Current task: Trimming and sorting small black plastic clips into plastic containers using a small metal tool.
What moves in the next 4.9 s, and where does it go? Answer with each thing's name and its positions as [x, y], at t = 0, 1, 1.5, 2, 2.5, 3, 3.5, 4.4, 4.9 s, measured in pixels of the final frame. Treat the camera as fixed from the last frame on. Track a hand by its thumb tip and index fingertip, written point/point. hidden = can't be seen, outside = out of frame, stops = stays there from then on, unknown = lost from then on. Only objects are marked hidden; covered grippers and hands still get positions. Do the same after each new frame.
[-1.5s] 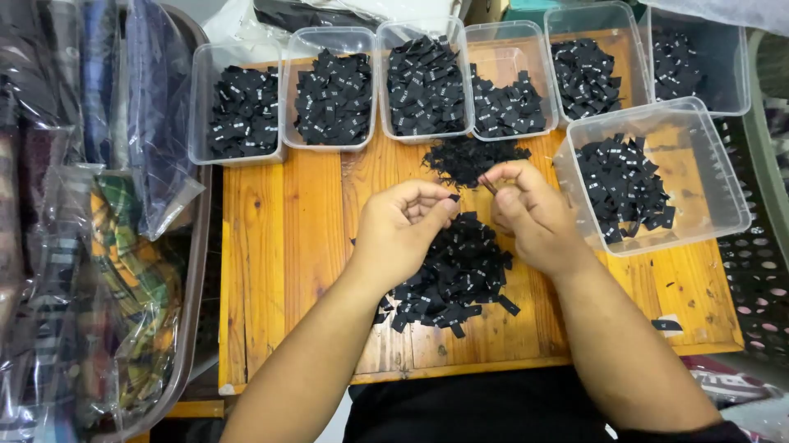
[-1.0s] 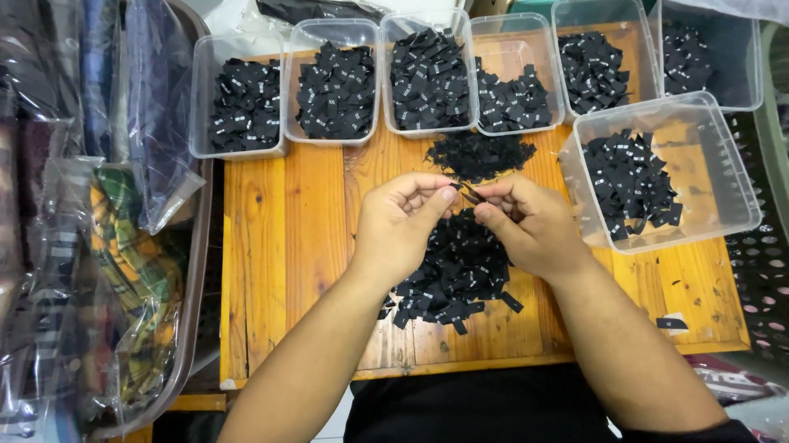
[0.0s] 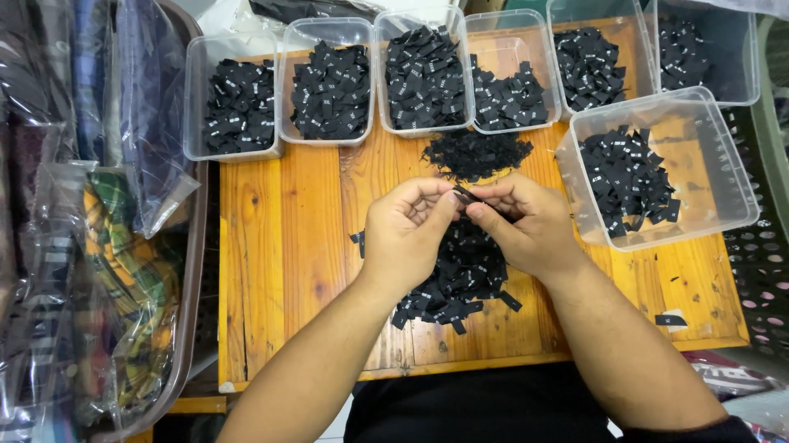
small metal thread snips: [477, 202] [475, 202] [475, 199] [498, 184] [517, 187] [661, 174] [610, 190] [467, 202] [480, 193]
small black tag: [455, 190] [455, 192] [455, 191] [459, 192] [469, 198] hidden hidden hidden hidden
small black tag: hidden hidden hidden hidden hidden hidden [403, 216] [449, 195] [449, 205]
left hand: [450, 196]/[455, 186] [452, 197]/[457, 189] [450, 196]/[455, 191] [450, 199]/[460, 184] [451, 210]/[472, 182] [397, 195]/[408, 184] [418, 222]/[414, 216] [447, 201]/[450, 194] [438, 207]/[443, 204]
right hand: [471, 203]/[471, 192] [474, 204]/[473, 194] [475, 204]/[474, 191] [502, 189]/[497, 169] [482, 188]/[486, 182] [632, 148]/[632, 145] [565, 157]/[598, 122] [468, 212]/[465, 195] [484, 197]/[480, 179]

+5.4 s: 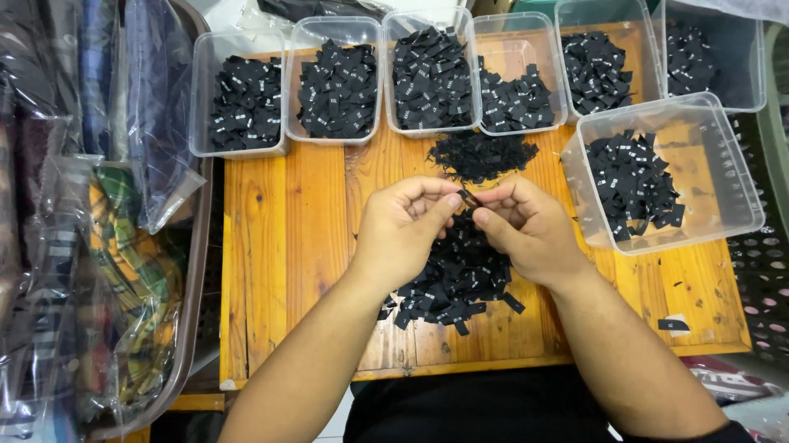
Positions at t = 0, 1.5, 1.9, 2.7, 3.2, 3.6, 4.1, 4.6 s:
small metal thread snips: [476, 202] [478, 205] [475, 202] [468, 191] [488, 185] [501, 194] [511, 199] [506, 202]
small black tag: [460, 193] [462, 196] [460, 193] [456, 189] [441, 194] [454, 188] [473, 200] [471, 202]
left hand: [455, 199]/[459, 187] [459, 195]/[462, 188] [456, 194]/[459, 185] [448, 187]/[452, 182] [444, 189]/[449, 169] [449, 190]/[446, 180] [461, 200]/[459, 191] [469, 206]/[470, 195]
right hand: [481, 213]/[479, 196] [479, 211]/[478, 198] [479, 210]/[479, 197] [469, 195]/[467, 188] [484, 194]/[486, 174] [478, 202]/[478, 178] [481, 204]/[480, 196] [476, 201]/[477, 194]

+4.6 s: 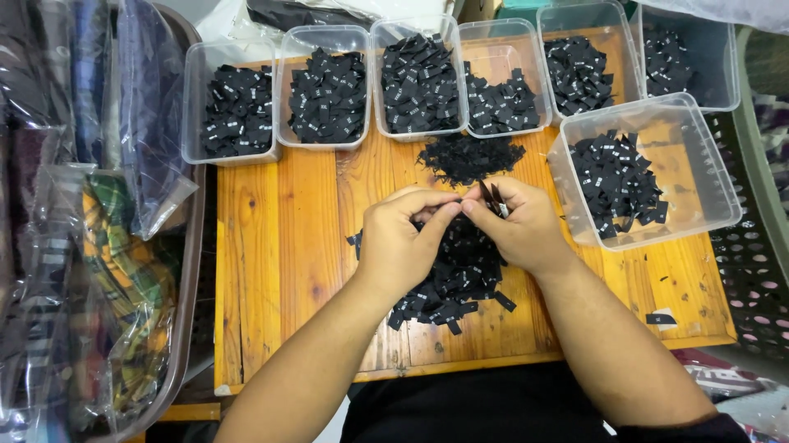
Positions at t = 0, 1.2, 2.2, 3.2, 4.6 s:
small metal thread snips: [494, 201] [467, 201] [463, 203] [491, 185] [606, 185]
small black tag: [460, 201] [449, 191] [449, 193] [448, 189] [540, 174]
left hand: [457, 204]/[458, 193] [446, 195]/[448, 186] [443, 197]/[443, 188] [440, 194]/[447, 182] [374, 200]/[384, 194]
right hand: [465, 200]/[466, 194] [468, 208]/[466, 190] [465, 210]/[463, 195] [474, 189]/[474, 170] [558, 174]/[558, 175]

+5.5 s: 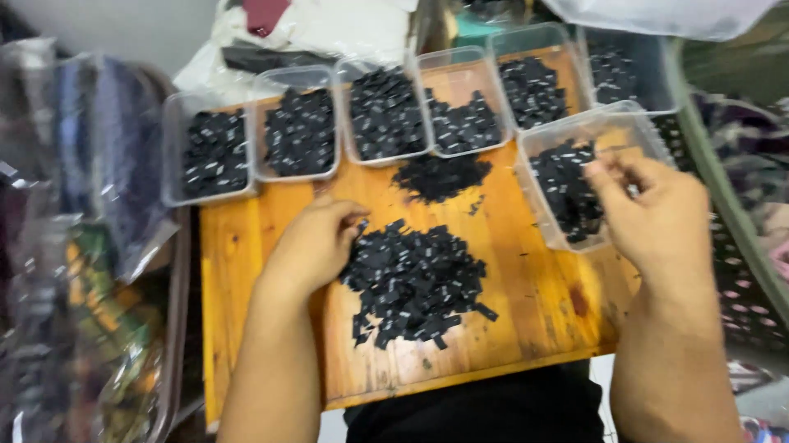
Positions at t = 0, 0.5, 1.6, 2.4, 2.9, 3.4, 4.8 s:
small metal thread snips: [630, 187] [527, 223] [477, 217] [451, 212] [444, 219] [443, 220] [441, 226]
small black tag: hidden [363, 229] hidden [416, 207] [422, 213] [417, 209] [430, 220]
left hand: [348, 229]/[367, 212] [351, 229]/[364, 228] [419, 225]/[433, 200] [412, 212]/[413, 200] [418, 215]/[417, 204] [413, 213]/[411, 199] [427, 222]/[428, 213]
right hand: [595, 169]/[596, 160] [494, 202]/[516, 146] [445, 224]/[448, 219] [462, 211]/[443, 207] [439, 226]/[438, 199] [444, 225]/[441, 209] [436, 233]/[435, 220]

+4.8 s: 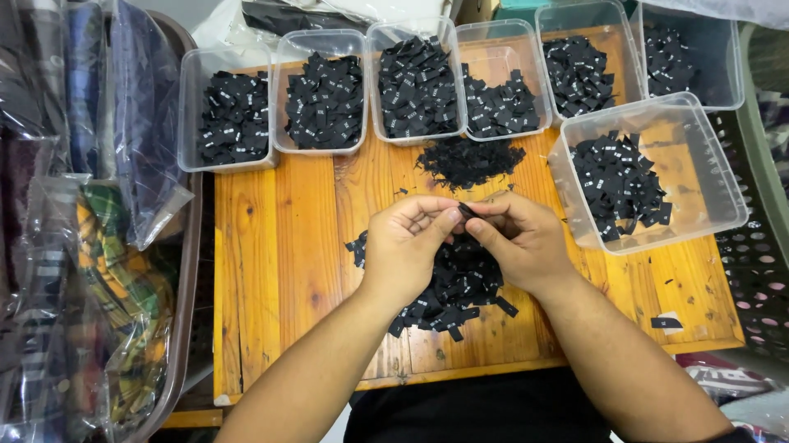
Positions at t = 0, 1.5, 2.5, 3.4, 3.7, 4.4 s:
small metal thread snips: [472, 217] [493, 189] [506, 206] [507, 207] [480, 212] [481, 220]
left hand: [457, 212]/[458, 202] [448, 209]/[450, 185] [452, 217]/[435, 163] [456, 215]/[458, 201] [448, 210]/[450, 201] [453, 214]/[457, 206]
right hand: [466, 223]/[465, 209] [481, 196]/[481, 176] [476, 215]/[477, 206] [477, 209]/[473, 197] [481, 218]/[474, 202] [472, 221]/[470, 209]

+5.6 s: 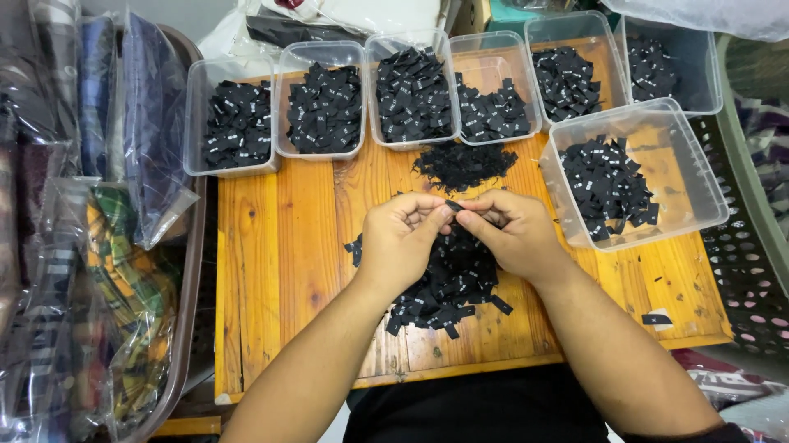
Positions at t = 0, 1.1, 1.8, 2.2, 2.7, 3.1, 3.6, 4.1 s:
small metal thread snips: [462, 210] [556, 207] [589, 200] [488, 221] [474, 225] [507, 208] [500, 203] [488, 204]
small black tag: [450, 206] [505, 197] hidden hidden hidden hidden hidden hidden
small black tag: hidden hidden hidden [394, 231] [440, 218] [481, 194] [461, 186] [462, 189]
left hand: [444, 208]/[447, 202] [414, 210]/[425, 186] [395, 234]/[409, 223] [400, 244]/[400, 236] [432, 218]/[440, 207] [474, 200]/[478, 178] [457, 193]/[464, 176] [459, 192]/[464, 189]
right hand: [469, 215]/[464, 207] [521, 196]/[529, 187] [557, 177]/[567, 167] [461, 214]/[464, 203] [452, 226]/[453, 209] [483, 199]/[485, 185] [488, 201]/[486, 182] [482, 204]/[479, 189]

